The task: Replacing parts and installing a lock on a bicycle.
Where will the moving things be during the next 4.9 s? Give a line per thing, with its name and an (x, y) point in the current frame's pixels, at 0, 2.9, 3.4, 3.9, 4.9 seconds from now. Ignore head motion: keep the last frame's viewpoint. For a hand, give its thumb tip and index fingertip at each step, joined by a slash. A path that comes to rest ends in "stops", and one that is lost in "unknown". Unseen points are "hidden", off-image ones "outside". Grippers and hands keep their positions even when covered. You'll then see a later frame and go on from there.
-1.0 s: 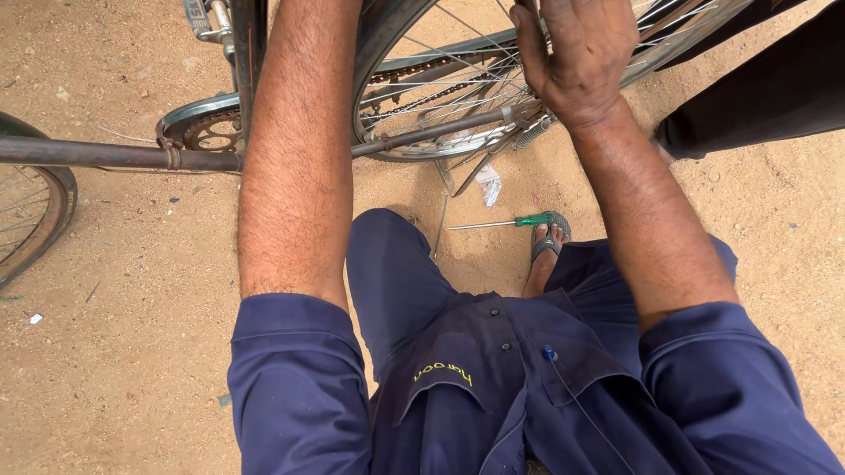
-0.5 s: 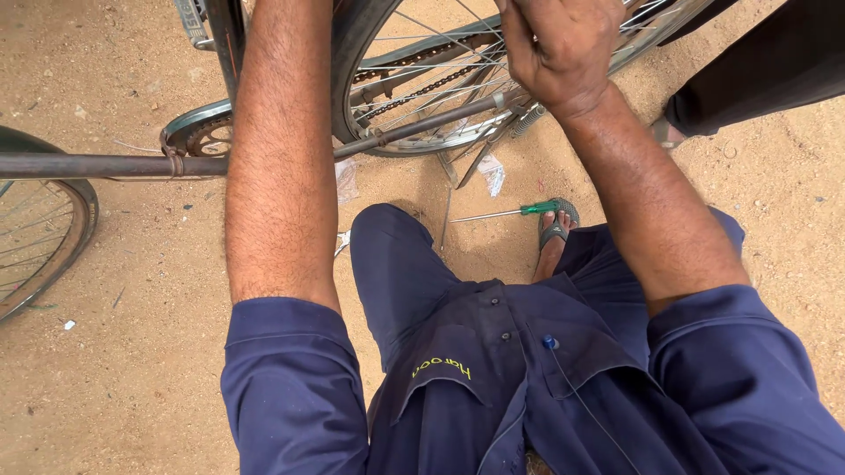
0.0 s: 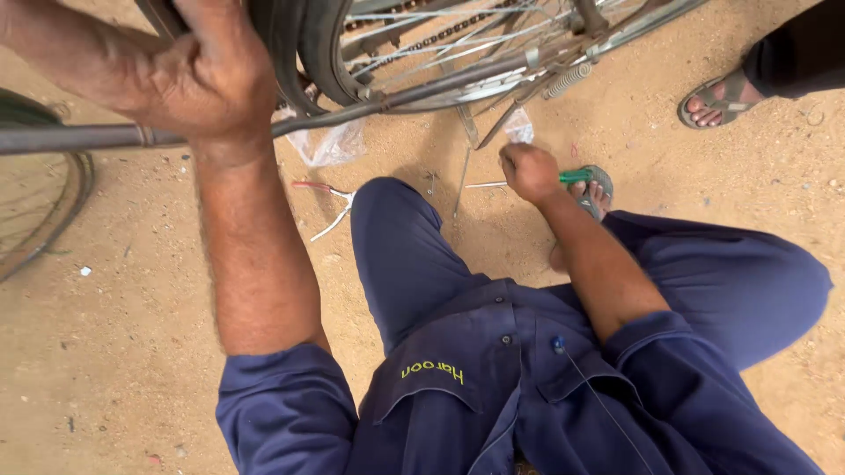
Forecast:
small clear plastic parts bag: (519, 127) (485, 157) (434, 161) (463, 121) (416, 126)
right hand: (509, 160)/(509, 159) (504, 149)/(491, 139) (444, 156)/(442, 138) (490, 99)/(479, 94) outside

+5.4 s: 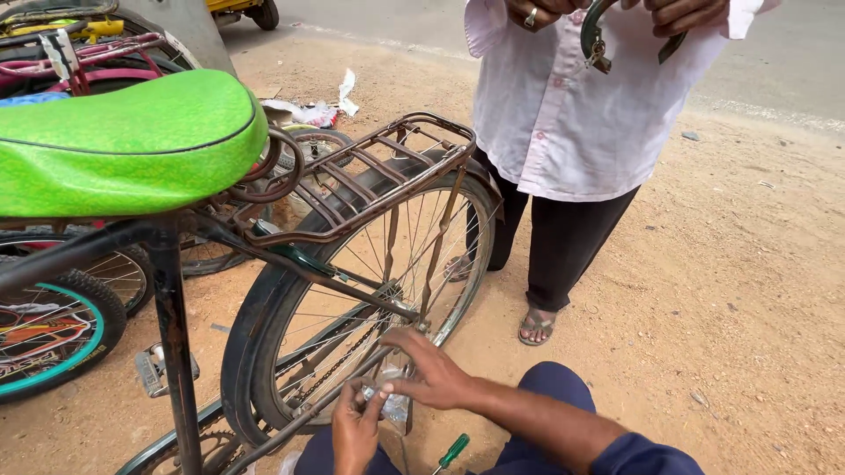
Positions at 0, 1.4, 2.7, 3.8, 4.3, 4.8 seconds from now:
small clear plastic parts bag: (393, 400) (444, 464) (447, 419) hidden (480, 387) (480, 387)
perforated metal clamp strip: hidden hidden hidden (414, 433) (414, 417) (406, 378)
left hand: (385, 389)/(376, 384) (407, 449)/(414, 452) (413, 408)/(412, 401) (412, 431)/(408, 419) unknown
right hand: (386, 379)/(386, 337) (463, 463)/(438, 456) (462, 420)/(445, 416) (418, 437)/(418, 431) (426, 423)/(424, 421) (419, 380)/(409, 369)

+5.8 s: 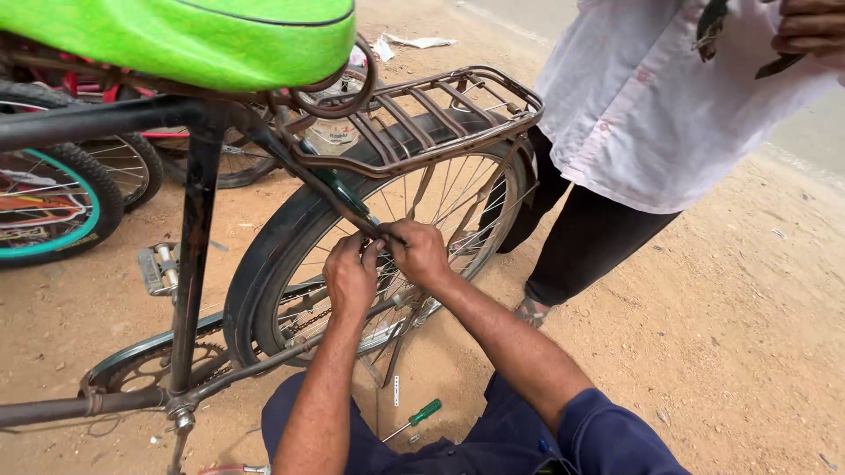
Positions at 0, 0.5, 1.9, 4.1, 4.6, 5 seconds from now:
pliers with one red handle: (248, 470) (248, 470) (248, 470) (248, 470) outside outside
left hand: (378, 242)/(368, 236) (339, 258)/(292, 241) (375, 248)/(382, 231) (385, 246)/(394, 250) unknown
right hand: (390, 239)/(385, 230) (370, 225)/(370, 224) (396, 253)/(388, 227) (353, 420)/(342, 389) outside (303, 471)/(292, 460)

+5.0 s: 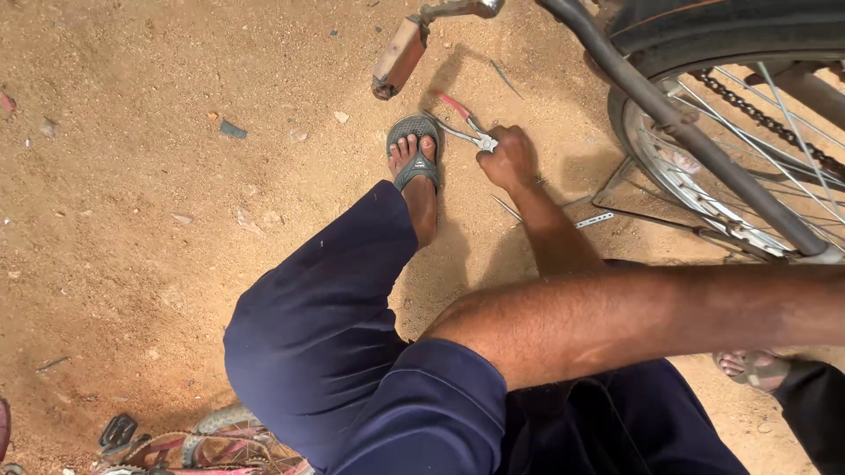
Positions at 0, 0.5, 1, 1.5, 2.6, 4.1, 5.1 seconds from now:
pliers with one red handle: (474, 133) (641, 244) (820, 353) outside outside outside outside
right hand: (488, 153)/(494, 134) (616, 211)/(620, 197) (715, 328)/(690, 306) (794, 327)/(764, 315) outside outside outside

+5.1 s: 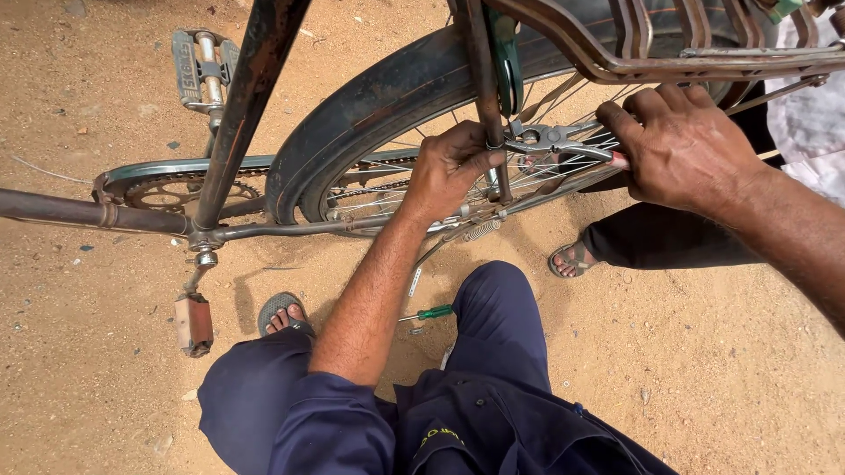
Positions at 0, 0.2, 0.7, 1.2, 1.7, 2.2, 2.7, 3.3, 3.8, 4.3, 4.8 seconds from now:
perforated metal clamp strip: (499, 145) (500, 145) (493, 138) (479, 126) (479, 124) (478, 121) (485, 124) (496, 129) (523, 90) (504, 100) (495, 109)
left hand: (502, 156)/(496, 149) (500, 154)/(495, 148) (501, 153)/(496, 132) (505, 136)/(480, 120) (498, 136)/(475, 117) (475, 127)/(463, 110) (454, 148)/(467, 145) (460, 145)/(466, 104) (504, 105)/(491, 75) (489, 104)/(485, 69) (482, 106)/(479, 72)
right hand: (621, 174)/(608, 110) (617, 159)/(619, 116) (601, 184)/(611, 128) (530, 306)/(538, 300) (492, 125)/(489, 112) (488, 121)/(493, 121) (468, 170)/(473, 147) (499, 155)/(509, 117) (533, 114)/(541, 83) (509, 71)/(523, 46) (502, 73)/(520, 56)

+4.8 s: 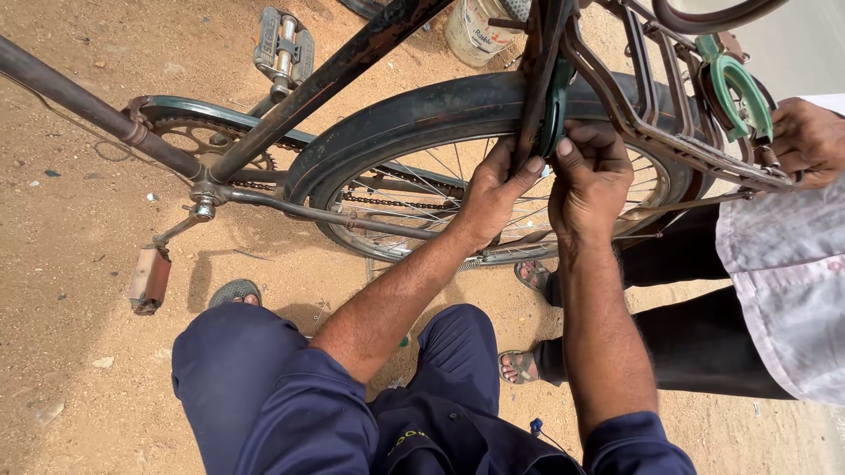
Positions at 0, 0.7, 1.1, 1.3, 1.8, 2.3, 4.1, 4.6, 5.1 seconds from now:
pliers with one red handle: hidden hidden hidden hidden hidden hidden (447, 415) (461, 430) (567, 360)
perforated metal clamp strip: (547, 168) (539, 152) (535, 142) (534, 135) hidden hidden hidden hidden hidden
left hand: (539, 161)/(539, 137) (531, 148)/(520, 146) (532, 150)/(517, 138) (537, 144)/(522, 124) (530, 135)/(537, 112) (531, 139)/(541, 106) (218, 313)/(197, 305) unknown
right hand: (564, 143)/(582, 136) (531, 151)/(570, 128) (527, 146)/(546, 138) (532, 142)/(548, 132) (537, 141)/(555, 126) (537, 140)/(554, 127) (446, 395)/(450, 391) (455, 447)/(465, 444) (546, 376)/(552, 364)

